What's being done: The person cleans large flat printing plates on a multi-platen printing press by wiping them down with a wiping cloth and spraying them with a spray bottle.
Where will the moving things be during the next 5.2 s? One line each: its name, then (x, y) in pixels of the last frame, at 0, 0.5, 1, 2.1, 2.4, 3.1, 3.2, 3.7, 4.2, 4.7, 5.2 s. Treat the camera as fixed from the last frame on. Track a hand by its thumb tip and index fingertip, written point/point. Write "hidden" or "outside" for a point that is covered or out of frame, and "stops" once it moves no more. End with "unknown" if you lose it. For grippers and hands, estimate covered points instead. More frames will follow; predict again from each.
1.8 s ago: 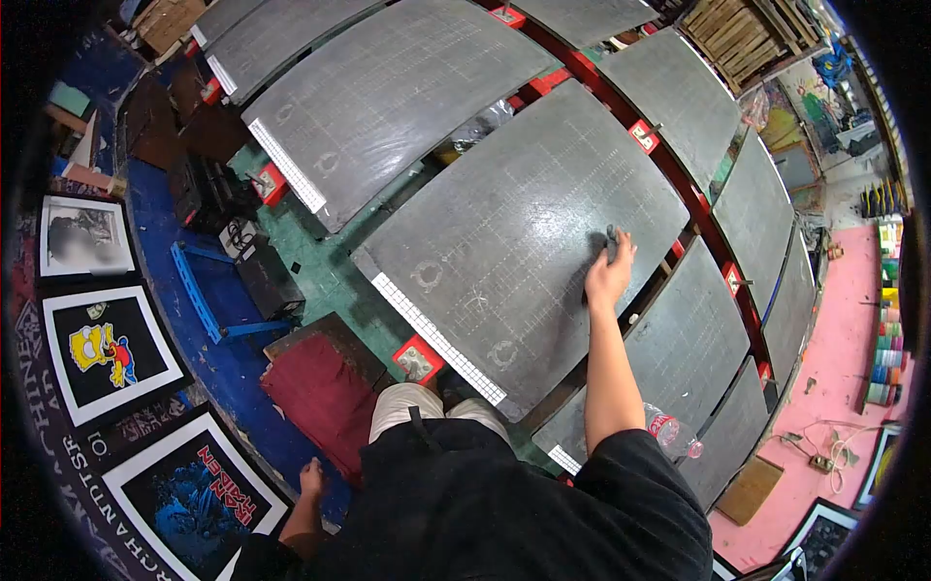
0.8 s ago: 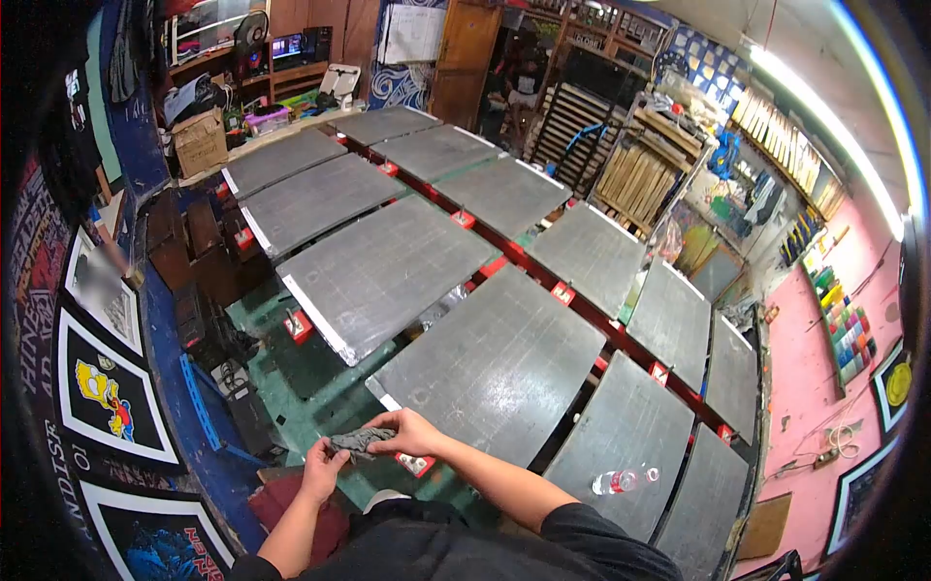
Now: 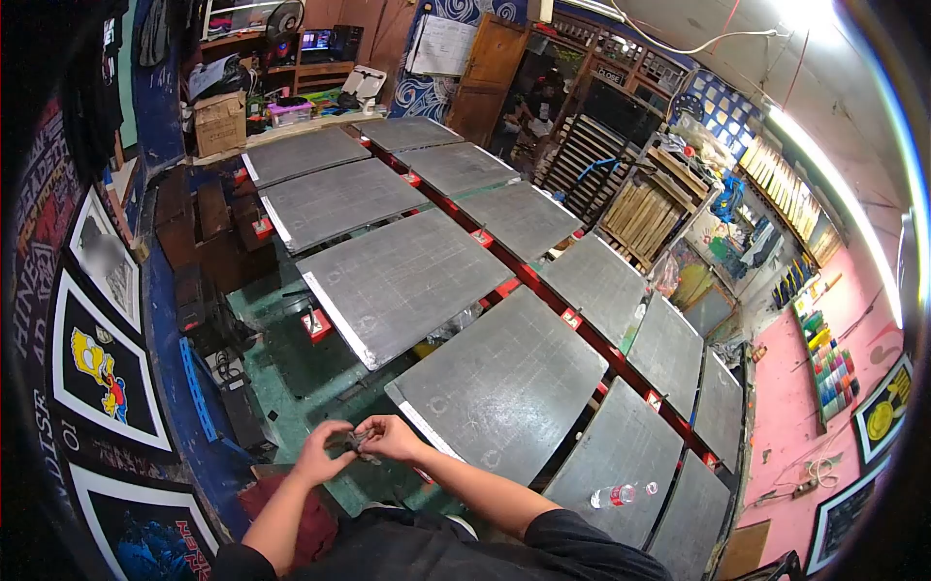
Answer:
gray wiping cloth: (356, 442) (348, 431) (346, 400) (504, 444) (595, 395) (566, 407) (570, 406) (507, 441) (457, 467) (531, 437) (531, 443)
left hand: (342, 445)/(340, 431) (320, 440)/(316, 436) (283, 390)/(275, 394) (484, 446)/(483, 429) (398, 465)/(400, 472) (471, 489)/(498, 491) (469, 488)/(497, 490) (441, 504)/(466, 503) (410, 493)/(433, 488) (454, 490)/(477, 497) (480, 493)/(508, 492)
right hand: (360, 446)/(359, 434) (389, 419)/(392, 418) (393, 378)/(402, 386) (515, 436)/(508, 432) (587, 402)/(594, 393) (554, 413)/(563, 404) (567, 413)/(575, 397) (501, 449)/(508, 431) (484, 471)/(469, 447) (542, 449)/(533, 432) (541, 457)/(531, 440)

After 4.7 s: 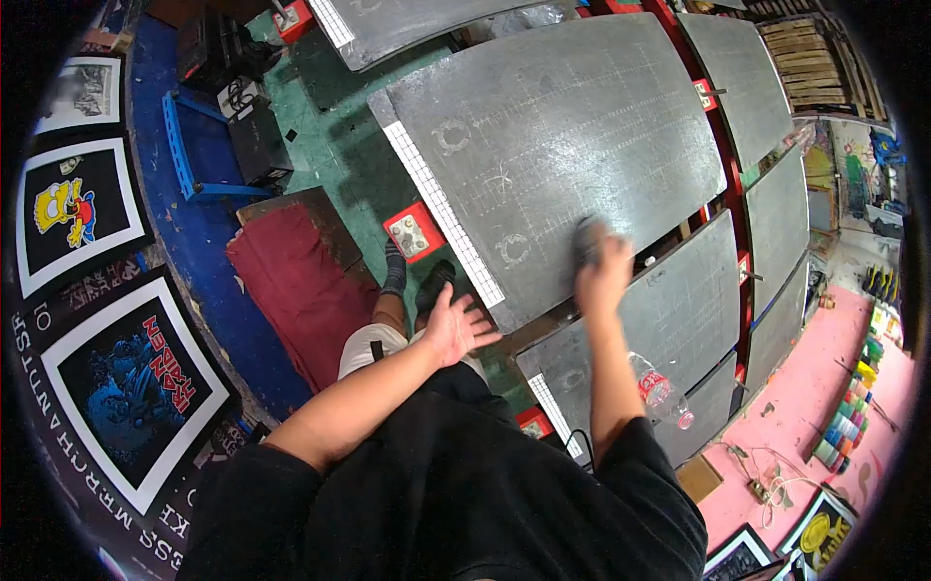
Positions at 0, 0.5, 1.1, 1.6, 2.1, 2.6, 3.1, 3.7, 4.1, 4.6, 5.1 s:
gray wiping cloth: (588, 240) (583, 252) (551, 235) (695, 215) (462, 174) (432, 133) (595, 152) (680, 195) (502, 30) outside (521, 38)
left hand: (446, 279)/(481, 292) (482, 295)/(522, 305) (458, 280)/(499, 289) (404, 263)/(448, 262) (379, 242)/(431, 246) (369, 224)/(401, 236) (315, 254)/(310, 235) (358, 118)/(371, 131) (354, 122)/(364, 137) stops
right hand: (596, 267)/(595, 235) (588, 280)/(585, 249) (566, 254)/(557, 222) (677, 221)/(690, 208) (488, 189)/(484, 149) (448, 138)/(437, 116) (607, 145)/(621, 137) (681, 204)/(697, 195) (518, 58)/(498, 36) outside (557, 52)/(533, 17)

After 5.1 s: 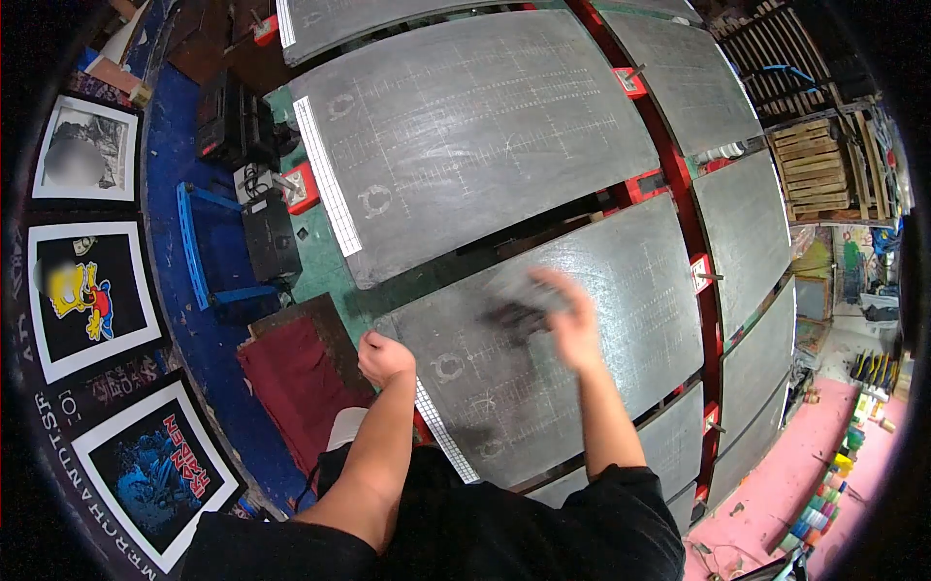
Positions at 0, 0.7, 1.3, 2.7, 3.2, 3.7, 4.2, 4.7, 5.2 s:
gray wiping cloth: (521, 302) (469, 317) (574, 245) (382, 336) (690, 347) (450, 367) (655, 381) (315, 397) (630, 416)
left hand: (366, 332)/(370, 332) (365, 332)/(367, 331) (362, 332)/(366, 332) (363, 310)/(367, 308) (362, 326)/(369, 322) (366, 324)/(366, 319) (363, 326)/(371, 320) (383, 399)/(406, 403) (366, 434)/(382, 433)
right hand: (552, 319)/(537, 276) (506, 331)/(483, 306) (589, 274)/(570, 251) (402, 344)/(379, 325) (681, 350)/(692, 339) (483, 374)/(480, 349) (643, 389)/(655, 376) (350, 397)/(324, 383) (619, 422)/(629, 405)

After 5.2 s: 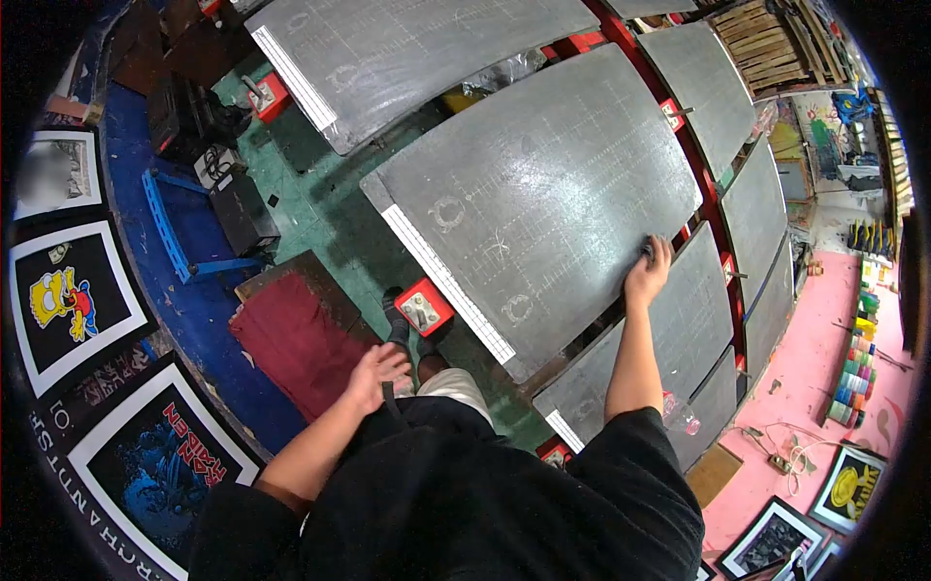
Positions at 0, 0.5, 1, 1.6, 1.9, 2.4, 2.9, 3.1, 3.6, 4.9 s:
gray wiping cloth: (650, 248) (639, 238) (456, 317) (429, 260) (561, 271) (605, 338) (692, 224) (680, 205) (496, 240) (609, 257)
left hand: (376, 344)/(394, 345) (460, 334)/(486, 347) (455, 342)/(479, 348) (476, 377)/(481, 377) outside outside (329, 389)/(320, 374) (322, 414)/(315, 410) (461, 329)/(482, 334) (463, 340)/(500, 339)
right hand: (642, 258)/(645, 236) (636, 254)/(641, 229) (488, 311)/(468, 292) (475, 271)/(445, 262) (571, 281)/(576, 252) (632, 325)/(618, 319) (683, 222)/(698, 222) (674, 212)/(690, 205) (528, 244)/(522, 218) (618, 250)/(620, 231)

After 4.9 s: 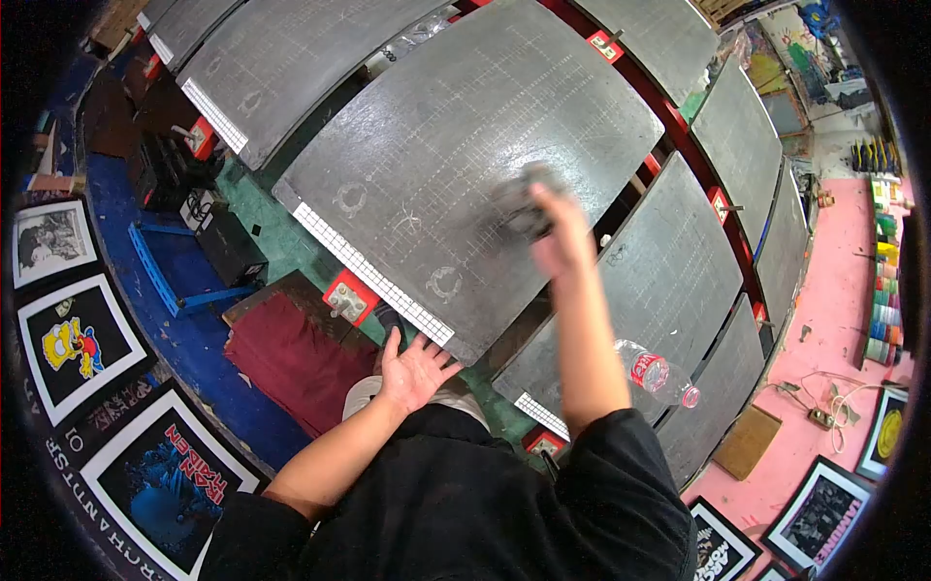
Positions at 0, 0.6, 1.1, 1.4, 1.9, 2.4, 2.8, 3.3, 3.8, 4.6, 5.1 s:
gray wiping cloth: (527, 202) (358, 370) (415, 307) (406, 330) (338, 404) (410, 313) (281, 216) (287, 288) (531, 304) (474, 194) (350, 272)
left hand: (394, 325)/(441, 320) (388, 352)/(420, 341) (379, 334)/(412, 324) (368, 338)/(404, 326) (359, 352)/(390, 335) (326, 364)/(349, 353) (259, 407)/(270, 399) (288, 443)/(295, 442) (264, 338)/(268, 329) (335, 306)/(375, 310) (327, 308)/(374, 309)
right hand: (531, 190)/(537, 170) (378, 364)/(360, 336) (439, 336)/(419, 313) (427, 329)/(429, 299) (363, 403)/(341, 380) (440, 358)/(410, 336) (298, 249)/(272, 225) (316, 305)/(295, 276) (544, 294)/(550, 278) (468, 207)/(482, 168) (366, 276)/(343, 250)

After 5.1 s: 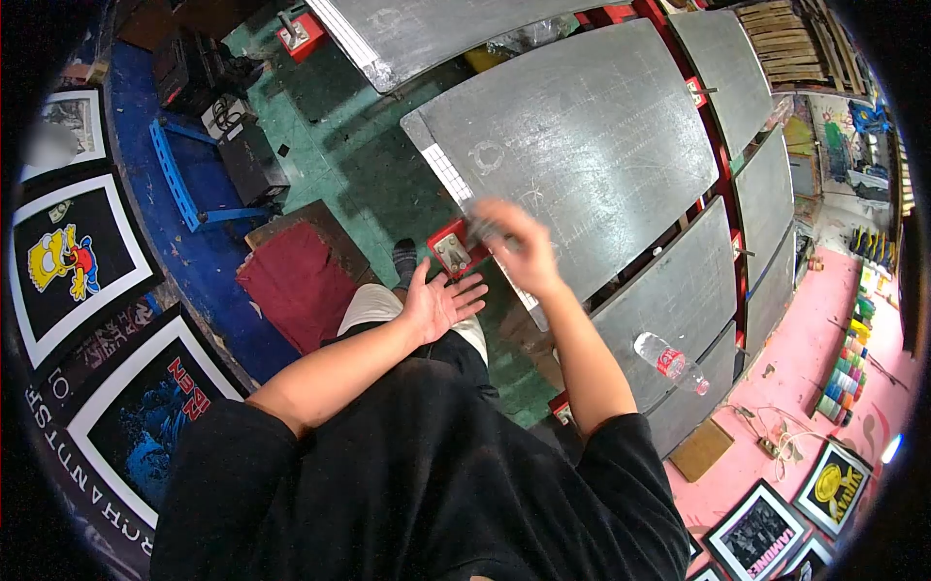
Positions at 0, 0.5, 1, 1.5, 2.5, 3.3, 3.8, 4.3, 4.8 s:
gray wiping cloth: (490, 229) (536, 184) (673, 226) (711, 165) (728, 134) (648, 84) (645, 101) (639, 117) (746, 170)
left hand: (425, 255)/(468, 264) (424, 242)/(461, 257) (418, 189)/(427, 194) (393, 147)/(403, 166) (389, 149)/(386, 170) (394, 146)/(392, 167) (391, 147)/(389, 167) (393, 145)/(392, 168) (386, 148)/(384, 169)
right hand: (504, 238)/(492, 208) (557, 191)/(562, 163) (682, 209)/(685, 212) (706, 166)/(715, 164) (716, 139)/(728, 125) (666, 96)/(655, 77) (662, 119)/(650, 93) (652, 125)/(647, 100) (744, 167)/(751, 166)

